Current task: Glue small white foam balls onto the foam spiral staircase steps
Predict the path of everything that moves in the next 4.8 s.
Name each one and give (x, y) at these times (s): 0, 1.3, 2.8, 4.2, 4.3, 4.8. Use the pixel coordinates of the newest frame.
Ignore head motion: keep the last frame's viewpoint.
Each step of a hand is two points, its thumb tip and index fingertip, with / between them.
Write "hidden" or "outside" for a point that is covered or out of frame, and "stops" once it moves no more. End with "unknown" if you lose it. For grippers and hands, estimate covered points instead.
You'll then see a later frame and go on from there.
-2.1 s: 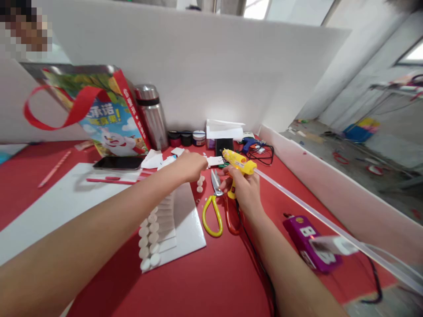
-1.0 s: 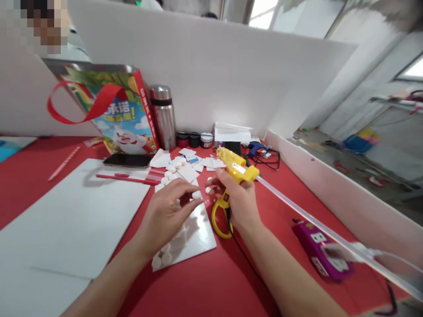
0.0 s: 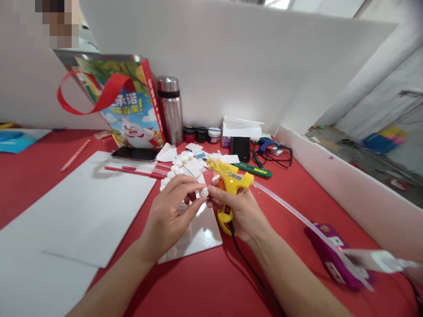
yellow hot glue gun: (231, 179) (236, 188) (231, 190) stops
small white foam disc: (204, 192) (185, 177) (181, 176) (183, 176) (183, 176) (180, 174)
left hand: (201, 198)/(207, 187) (186, 179)/(186, 173) (183, 178)/(183, 172) (184, 180)/(182, 172) stops
right hand: (210, 187)/(214, 184) (215, 195)/(217, 205) (208, 199)/(216, 211) (209, 199)/(220, 214) (208, 200)/(220, 215) (207, 201)/(221, 217)

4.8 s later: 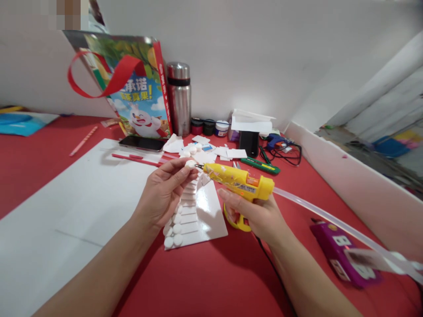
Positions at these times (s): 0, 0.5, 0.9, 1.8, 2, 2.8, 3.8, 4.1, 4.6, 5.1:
yellow hot glue gun: (243, 183) (257, 177) (283, 191) (289, 196) (295, 192) (288, 191) stops
small white foam disc: (190, 164) (195, 167) (195, 167) (196, 169) (196, 170) (202, 174) (202, 174) (201, 148) (191, 152) (192, 155)
left hand: (193, 167)/(190, 161) (196, 169)/(192, 163) (194, 170)/(192, 163) (195, 171)/(193, 165) (194, 171)/(193, 165) (200, 176)/(199, 167) (202, 178)/(202, 176) (177, 141)/(176, 145) (190, 148)/(187, 159) (192, 150)/(190, 158)
right hand: (218, 191)/(231, 209) (233, 178)/(233, 191) (275, 177)/(272, 182) (277, 208)/(278, 202) (281, 204)/(285, 201) (260, 246)/(264, 217) (206, 180)/(204, 178) (201, 153)/(204, 151) (194, 156)/(193, 153) (196, 160)/(193, 155)

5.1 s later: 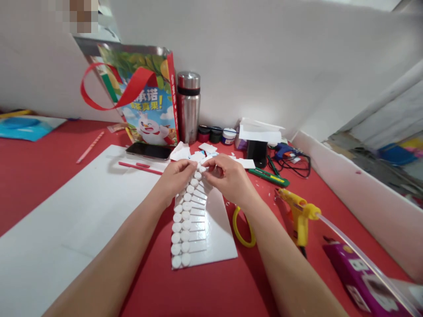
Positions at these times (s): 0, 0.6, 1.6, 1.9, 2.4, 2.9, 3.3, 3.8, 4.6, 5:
small white foam disc: (202, 168) (206, 167) (204, 164) (208, 162) stops
small white foam disc: (232, 181) (232, 181) (232, 181) (232, 181) (232, 181) (232, 181) (232, 181) (232, 181) (232, 182) (241, 180)
left hand: (202, 164)/(199, 170) (203, 165)/(201, 169) (205, 168)/(203, 168) (209, 166)/(204, 168) (209, 164)/(204, 171) (210, 166)/(203, 170) (184, 145)/(186, 159) (226, 192)/(221, 203) (208, 200)/(215, 195) (210, 204)/(219, 198)
right hand: (206, 173)/(203, 168) (210, 171)/(209, 167) (211, 166)/(210, 165) (230, 154)/(225, 155) (232, 152)/(228, 150) (242, 148)/(239, 143) (247, 158)/(250, 165) (238, 191)/(237, 190) (239, 188)/(229, 178) (243, 184)/(241, 166)

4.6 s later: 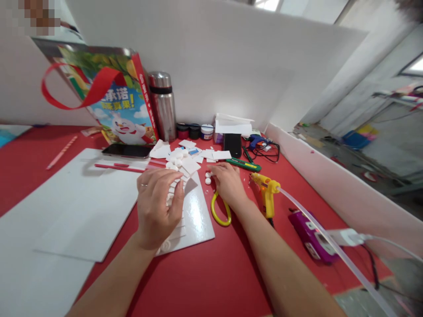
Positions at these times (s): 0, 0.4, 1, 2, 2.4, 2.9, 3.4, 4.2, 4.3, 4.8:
yellow hot glue gun: (266, 187) (266, 187) (266, 187) (266, 187) (280, 198) (278, 196) (278, 184) (254, 164) (252, 165) (259, 164)
small white foam disc: (210, 172) (215, 167) (207, 175) (184, 177) (184, 176) (199, 189) (210, 198) (212, 191) stops
left hand: (180, 184)/(184, 177) (183, 187)/(188, 179) (196, 192)/(213, 178) (187, 183)/(190, 173) (185, 180)/(184, 170) (208, 201)/(221, 196) (207, 198)/(213, 195) (201, 184)/(207, 186) (207, 181)/(208, 185) (218, 182)/(220, 182)
right hand: (216, 176)/(207, 169) (217, 170)/(214, 154) (206, 188)/(201, 168) (243, 223)/(252, 240) (269, 227)/(280, 237) (267, 207)/(280, 216) (269, 196)/(277, 200) (241, 169)/(244, 169) (242, 170)/(244, 170) (245, 166)/(247, 171)

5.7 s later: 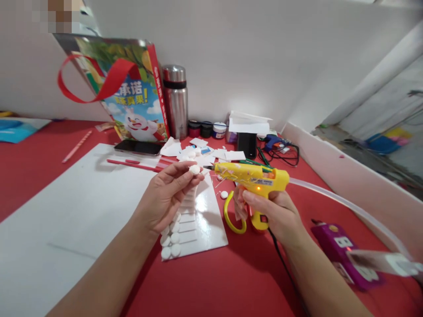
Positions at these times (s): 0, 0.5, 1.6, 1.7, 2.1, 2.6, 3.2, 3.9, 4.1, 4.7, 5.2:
yellow hot glue gun: (256, 180) (252, 182) (253, 182) (253, 182) (253, 182) (252, 182) (295, 174) (284, 192) stops
small white foam disc: (195, 170) (197, 172) (199, 174) (199, 174) (197, 172) (195, 170) (196, 172) (207, 181) (209, 186) (212, 189) (213, 189)
left hand: (196, 171)/(194, 165) (198, 175)/(196, 167) (198, 176)/(196, 168) (199, 176)/(196, 169) (198, 175)/(193, 168) (195, 174)/(191, 167) (196, 174)/(191, 168) (207, 186)/(208, 177) (209, 190)/(208, 184) (216, 190)/(208, 189) (216, 187)/(209, 193)
right hand: (241, 192)/(243, 207) (238, 195)/(244, 214) (238, 195)/(246, 214) (238, 196)/(246, 214) (238, 194)/(246, 214) (237, 196)/(245, 215) (277, 176)/(274, 185) (271, 199)/(279, 211) (272, 202)/(284, 215) (247, 227)/(245, 211) (220, 196)/(218, 198)

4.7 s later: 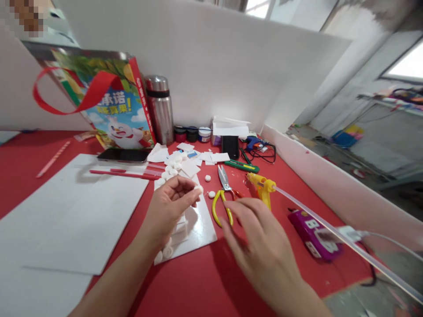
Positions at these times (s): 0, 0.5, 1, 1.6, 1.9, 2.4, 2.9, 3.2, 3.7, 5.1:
small white foam disc: (199, 189) (200, 190) (199, 186) (187, 158) stops
left hand: (202, 190)/(195, 190) (202, 187)/(196, 193) (194, 182)/(196, 194) (176, 149)/(174, 159) (182, 153)/(182, 164) (184, 154)/(184, 165) (189, 158)/(183, 168) (185, 151)/(182, 165) (186, 154)/(183, 167) (188, 154)/(184, 165)
right hand: (231, 219)/(227, 206) (206, 195)/(204, 197) (203, 189)/(205, 190) (190, 161)/(193, 161) (187, 163)/(190, 163) (188, 163)/(191, 163) stops

